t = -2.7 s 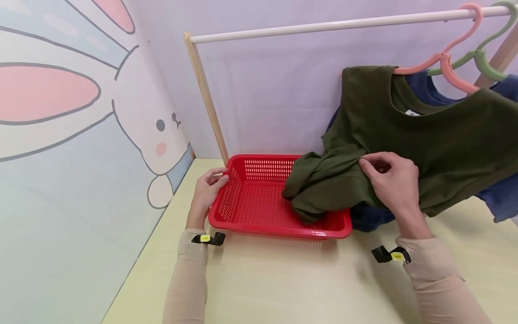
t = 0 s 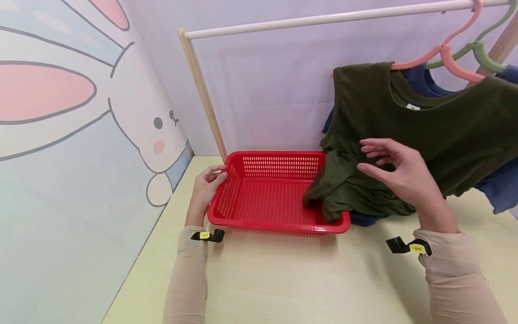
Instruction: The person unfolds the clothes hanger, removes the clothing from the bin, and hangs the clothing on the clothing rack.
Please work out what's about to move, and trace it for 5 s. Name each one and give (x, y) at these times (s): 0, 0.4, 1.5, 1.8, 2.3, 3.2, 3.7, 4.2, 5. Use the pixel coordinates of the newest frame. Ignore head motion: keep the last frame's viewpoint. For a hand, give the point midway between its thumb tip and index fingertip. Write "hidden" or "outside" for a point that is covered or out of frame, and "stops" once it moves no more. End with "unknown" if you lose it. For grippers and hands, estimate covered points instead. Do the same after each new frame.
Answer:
right hand: (365, 156) (347, 169) (343, 183) (346, 184) (346, 183) (356, 173) (381, 160) (407, 150) (425, 142)

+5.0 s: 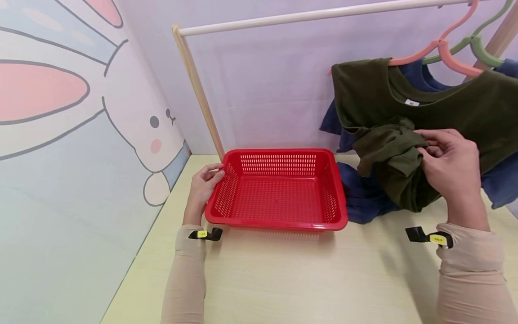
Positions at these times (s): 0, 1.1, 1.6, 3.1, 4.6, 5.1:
right hand: (422, 139) (415, 146) (416, 145) (338, 181) (392, 154) (397, 150)

